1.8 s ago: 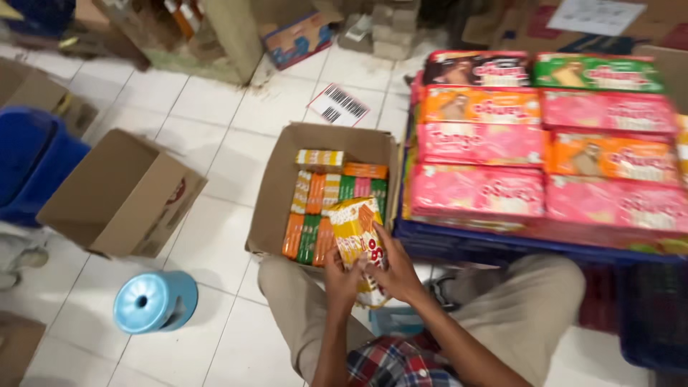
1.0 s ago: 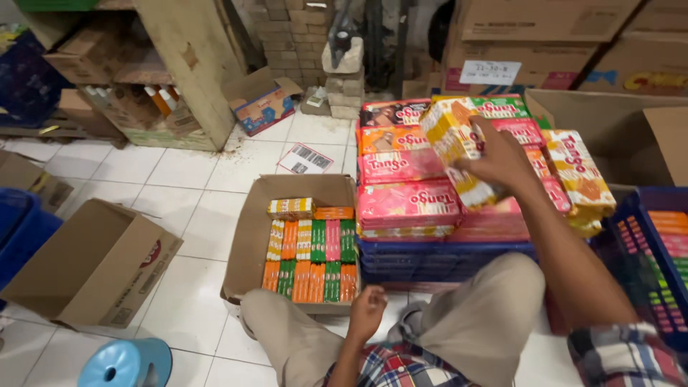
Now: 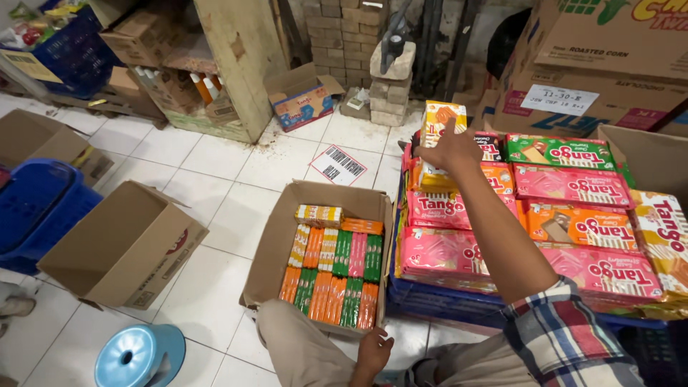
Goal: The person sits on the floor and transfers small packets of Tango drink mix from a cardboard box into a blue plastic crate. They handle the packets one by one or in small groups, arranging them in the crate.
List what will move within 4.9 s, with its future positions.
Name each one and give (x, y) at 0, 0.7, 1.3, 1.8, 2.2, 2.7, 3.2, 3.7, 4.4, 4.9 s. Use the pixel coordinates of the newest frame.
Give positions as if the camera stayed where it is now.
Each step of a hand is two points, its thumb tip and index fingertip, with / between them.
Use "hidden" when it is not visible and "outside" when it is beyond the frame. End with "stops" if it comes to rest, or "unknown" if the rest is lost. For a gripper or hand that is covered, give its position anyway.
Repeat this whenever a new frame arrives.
yellow Tango packet bunch: (319, 215) (319, 215) (319, 215) (317, 210) (312, 213) (327, 237) (380, 319) (512, 222) (483, 148) (484, 143)
left hand: (396, 338)/(391, 337) (387, 337)/(382, 335) (334, 280)/(330, 275) (321, 230)/(325, 210) (326, 210)/(328, 208) (335, 253)/(320, 239) (374, 314)/(358, 300) (379, 328)/(392, 328) (363, 337)/(379, 343) (382, 336)/(395, 343)
right hand: (414, 152)/(455, 120) (361, 297)/(358, 269) (359, 350)/(355, 330) unknown

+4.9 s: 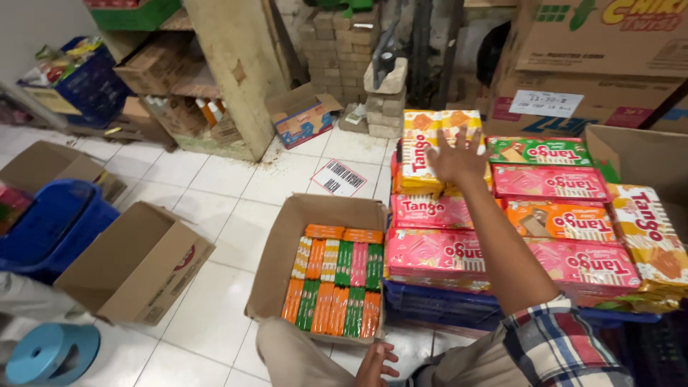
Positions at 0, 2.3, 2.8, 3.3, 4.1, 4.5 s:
orange Tango packet bunch: (363, 235) (363, 235) (363, 235) (362, 232) (356, 224) (331, 231)
left hand: (379, 345)/(393, 352) (347, 234)/(348, 232) (348, 229)/(348, 230) (342, 236)/(346, 237) (351, 232)/(357, 227) (320, 242)/(325, 236)

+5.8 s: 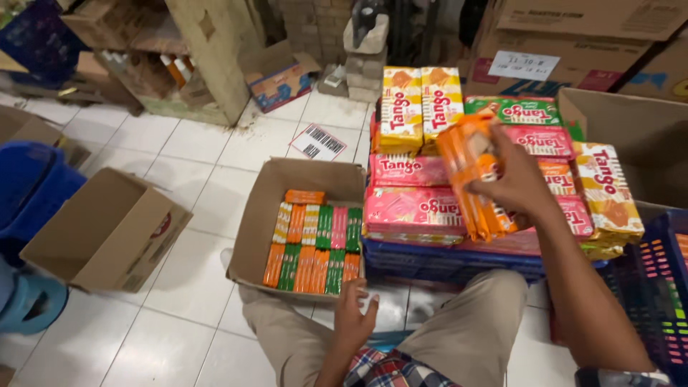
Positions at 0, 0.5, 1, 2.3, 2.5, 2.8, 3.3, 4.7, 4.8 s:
orange Tango packet bunch: (480, 177) (414, 160) (420, 164) hidden hidden hidden hidden (425, 155) (425, 155)
orange Tango packet bunch: (304, 197) (304, 197) (304, 197) (304, 197) (303, 200) (303, 205) (308, 193) (416, 198) (418, 202)
left hand: (377, 301)/(368, 285) (385, 310)/(382, 300) (387, 311)/(385, 302) (317, 214)/(319, 214) (324, 202)/(322, 201) (324, 209)/(326, 204) (299, 189)/(303, 191) (383, 304)/(380, 293) (387, 306)/(384, 295)
right hand: (469, 190)/(485, 131) (429, 185)/(391, 154) (416, 190)/(408, 159) (371, 322)/(372, 321) (380, 352)/(370, 343) (375, 353)/(366, 341) (359, 314)/(358, 307) (423, 237)/(393, 197) (423, 238)/(399, 200)

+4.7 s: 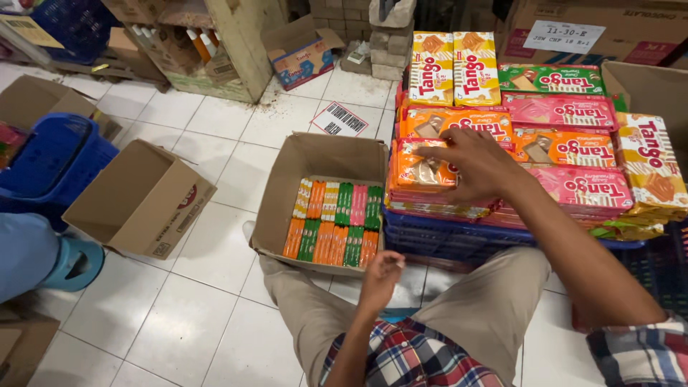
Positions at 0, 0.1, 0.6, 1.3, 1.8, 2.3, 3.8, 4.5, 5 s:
left hand: (404, 272)/(402, 261) (407, 274)/(405, 264) (411, 269)/(408, 260) (416, 265)/(413, 257) (419, 272)/(417, 261) (354, 268)/(353, 263) (352, 272)/(354, 276) (360, 244)/(356, 246) (371, 253)/(376, 237)
right hand: (451, 202)/(421, 160) (450, 204)/(427, 164) (447, 202)/(438, 157) (446, 193)/(437, 152) (446, 196)/(439, 150) (374, 295)/(364, 273) (369, 317)/(365, 290) (364, 309)/(365, 284) (367, 307)/(367, 280)

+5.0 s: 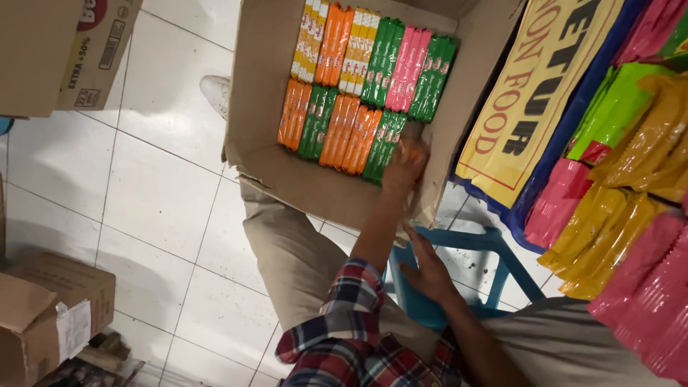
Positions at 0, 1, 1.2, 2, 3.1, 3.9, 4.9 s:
orange Tango packet bunch: (410, 157) (401, 270) (445, 332) outside outside outside outside
left hand: (417, 176)/(430, 150) (427, 346)/(378, 271) outside/(363, 297) (547, 363)/(545, 321) (537, 354)/(529, 314) (489, 296)/(488, 273) (384, 171)/(383, 178)
right hand: (401, 265)/(407, 227) (415, 306)/(442, 296) (464, 377)/(499, 380) outside outside outside (392, 261)/(392, 230)

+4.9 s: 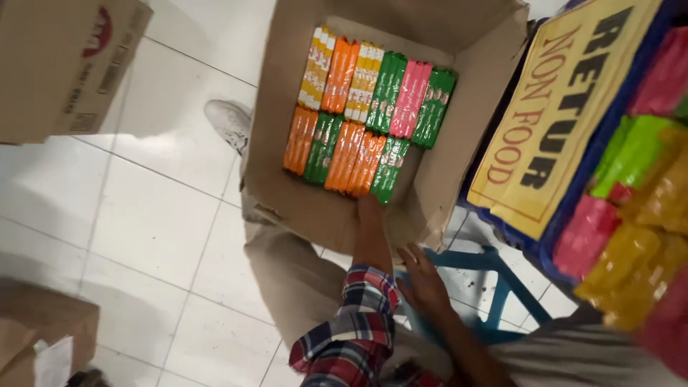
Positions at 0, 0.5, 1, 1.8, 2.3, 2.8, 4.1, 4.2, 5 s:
green Tango packet bunch: (388, 170) (388, 170) (388, 170) (408, 167) (425, 245) outside outside outside outside
left hand: (386, 193)/(385, 199) (378, 214)/(372, 212) (382, 202)/(378, 202) (417, 177)/(408, 145) (425, 269)/(406, 214) outside (570, 350)/(567, 317) (571, 345)/(557, 314) (573, 342)/(564, 312)
right hand: (401, 282)/(399, 251) (396, 289)/(395, 261) (398, 283)/(399, 258) (408, 279)/(408, 246) (440, 308)/(462, 268) outside unknown

